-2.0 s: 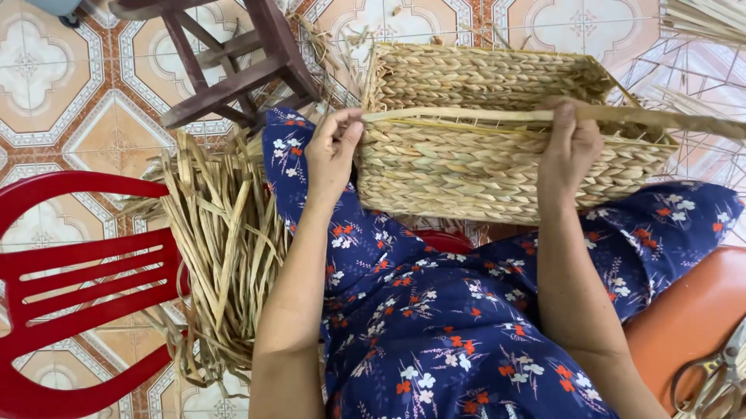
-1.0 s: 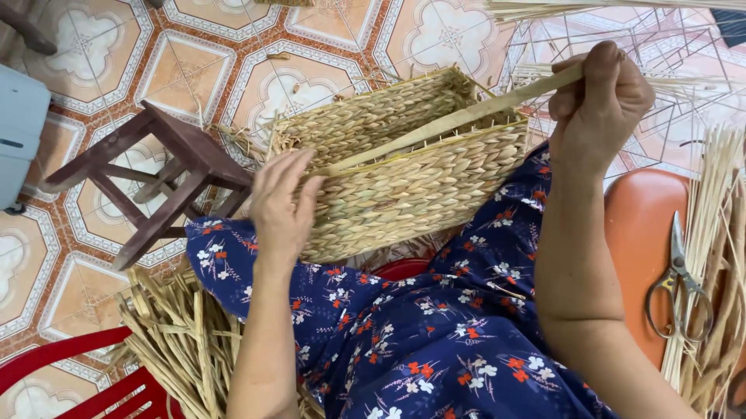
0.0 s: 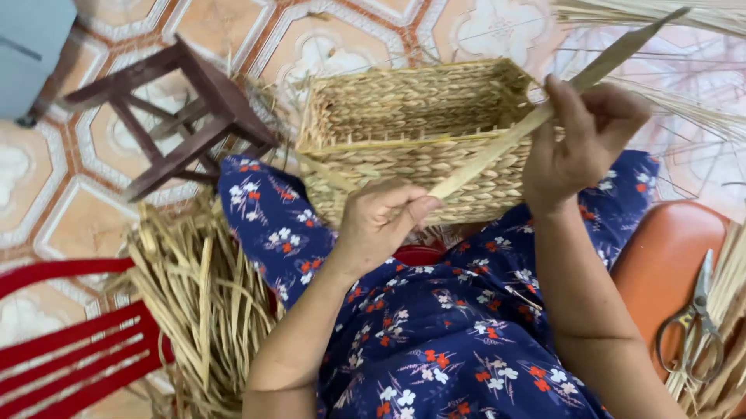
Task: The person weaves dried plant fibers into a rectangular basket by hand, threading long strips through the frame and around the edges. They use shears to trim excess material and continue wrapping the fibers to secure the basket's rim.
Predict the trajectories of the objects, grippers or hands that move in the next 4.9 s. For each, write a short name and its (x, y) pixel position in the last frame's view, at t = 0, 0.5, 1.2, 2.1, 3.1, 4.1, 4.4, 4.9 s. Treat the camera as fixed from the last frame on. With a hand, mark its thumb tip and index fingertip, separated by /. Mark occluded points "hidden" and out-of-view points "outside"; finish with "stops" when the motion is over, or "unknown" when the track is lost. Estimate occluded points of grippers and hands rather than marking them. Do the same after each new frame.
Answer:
long dried fiber strip: (472, 169) (459, 103) (384, 67) (383, 72) (372, 63) (350, 95) (306, 179) (336, 289)
rectangular woven basket: (417, 142) (441, 142) (446, 137) stops
left hand: (428, 201)/(433, 195) (316, 164)/(311, 142) (315, 167)/(309, 158) (316, 172)/(302, 155) (309, 164)/(309, 155) (310, 159)/(311, 153) (306, 158)/(305, 148) (306, 159)/(302, 151)

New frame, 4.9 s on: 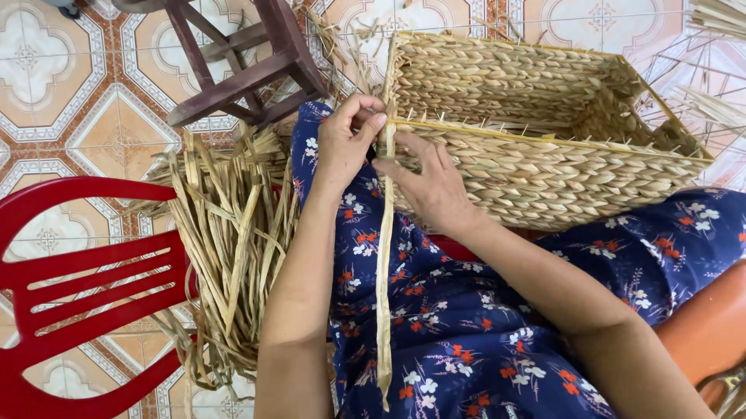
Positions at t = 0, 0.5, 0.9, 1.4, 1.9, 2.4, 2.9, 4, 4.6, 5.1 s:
long dried fiber strip: (384, 262) (425, 270) (452, 12) outside (450, 26) (482, 42) (467, 28) (387, 242) (577, 160) (452, 31)
rectangular woven basket: (536, 130) (536, 127) (534, 133) (524, 145) (525, 135) (543, 131) stops
left hand: (384, 118)/(382, 108) (384, 127)/(393, 112) (400, 119)/(393, 115) (393, 123)/(386, 116) (393, 120)/(387, 115) (399, 137)/(395, 119) (397, 133)/(394, 109) (398, 113)/(389, 116) (396, 123)/(402, 115) (407, 121)/(405, 117)
right hand: (405, 182)/(378, 165) (405, 248)/(403, 233) outside outside outside/(467, 3) (415, 42)/(414, 54) (407, 62)/(410, 72) (425, 199)/(402, 177) (573, 160)/(573, 154) unknown

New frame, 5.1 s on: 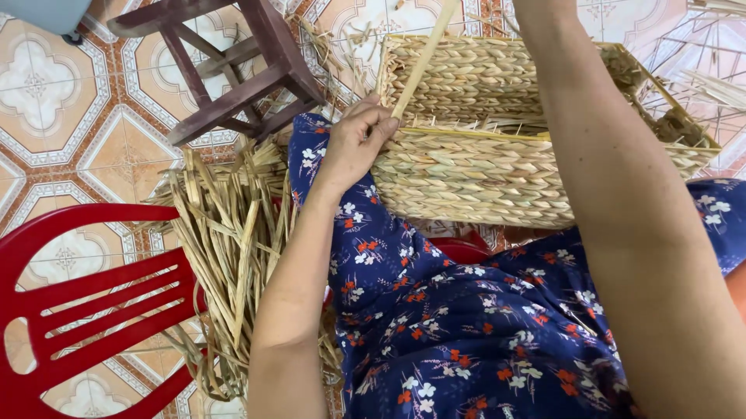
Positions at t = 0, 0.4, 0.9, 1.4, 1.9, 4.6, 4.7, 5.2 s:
long dried fiber strip: (434, 37) (432, 32) (424, 42) (425, 45) (420, 50) (423, 35) (418, 35) (413, 42)

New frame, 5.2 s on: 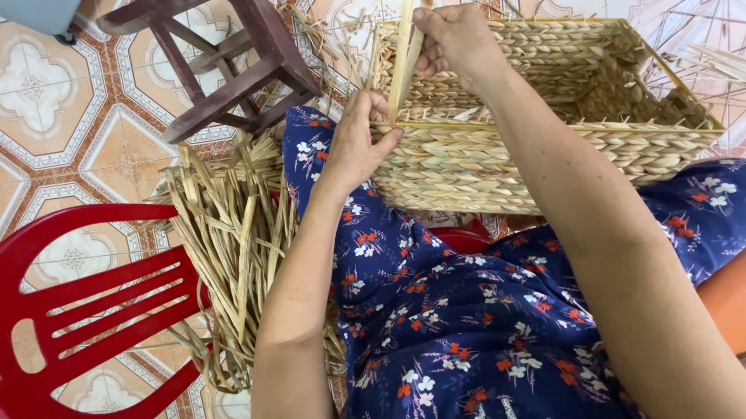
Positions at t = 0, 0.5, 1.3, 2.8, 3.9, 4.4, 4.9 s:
long dried fiber strip: (406, 35) (410, 35) (417, 35) (416, 50) (383, 49) (394, 62) (403, 70)
left hand: (399, 134)/(381, 112) (399, 134)/(381, 113) (399, 136)/(381, 115) (400, 137)/(385, 113) (391, 119)/(383, 122) stops
right hand: (416, 14)/(413, 39) (419, 17)/(416, 42) (413, 54)/(407, 62) (400, 128)/(387, 111) (399, 123)/(407, 130) (412, 116)/(417, 109) (394, 182)/(398, 178)

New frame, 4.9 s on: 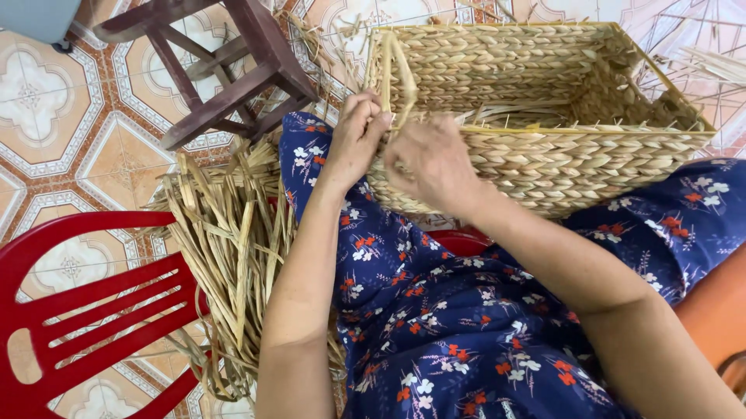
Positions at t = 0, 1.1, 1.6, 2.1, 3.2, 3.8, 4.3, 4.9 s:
long dried fiber strip: (399, 68) (555, 85) (427, 24) (392, 21) (439, 55) (579, 134) (567, 166) (569, 176)
rectangular woven basket: (527, 120) (525, 119) (522, 113) (523, 118) (525, 119) (495, 112) stops
left hand: (388, 114)/(381, 120) (391, 125)/(394, 120) (397, 123)/(389, 120) (388, 118)/(386, 119) (401, 138)/(390, 123) (544, 166)/(540, 152) (566, 172)/(559, 182) (546, 181)/(541, 197)
right hand: (391, 179)/(395, 175) (534, 74)/(529, 74) unknown

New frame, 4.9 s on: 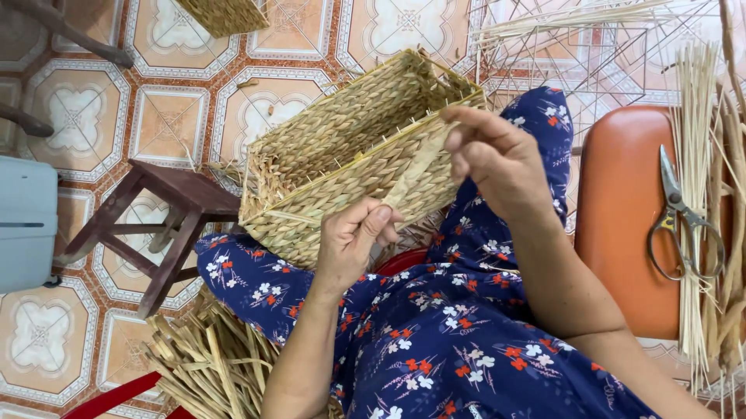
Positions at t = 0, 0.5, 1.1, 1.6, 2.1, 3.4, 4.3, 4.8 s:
long dried fiber strip: (396, 196) (346, 211) (346, 187) (306, 170) (329, 169) (317, 220) (334, 221) (340, 230)
metal shears: (677, 216) (677, 216) (683, 195) (673, 197) hidden (454, 175) (492, 156) (601, 75)
left hand: (385, 208)/(398, 218) (402, 192)/(398, 190) (349, 191)/(342, 184) (318, 192)/(309, 178) (339, 193)/(339, 188) (381, 201)/(374, 198) (374, 212)/(364, 206) (375, 216)/(365, 211)
right hand: (476, 127)/(464, 116) (556, 101)/(543, 114) (692, 229)/(697, 214) (669, 232)/(701, 207) unknown

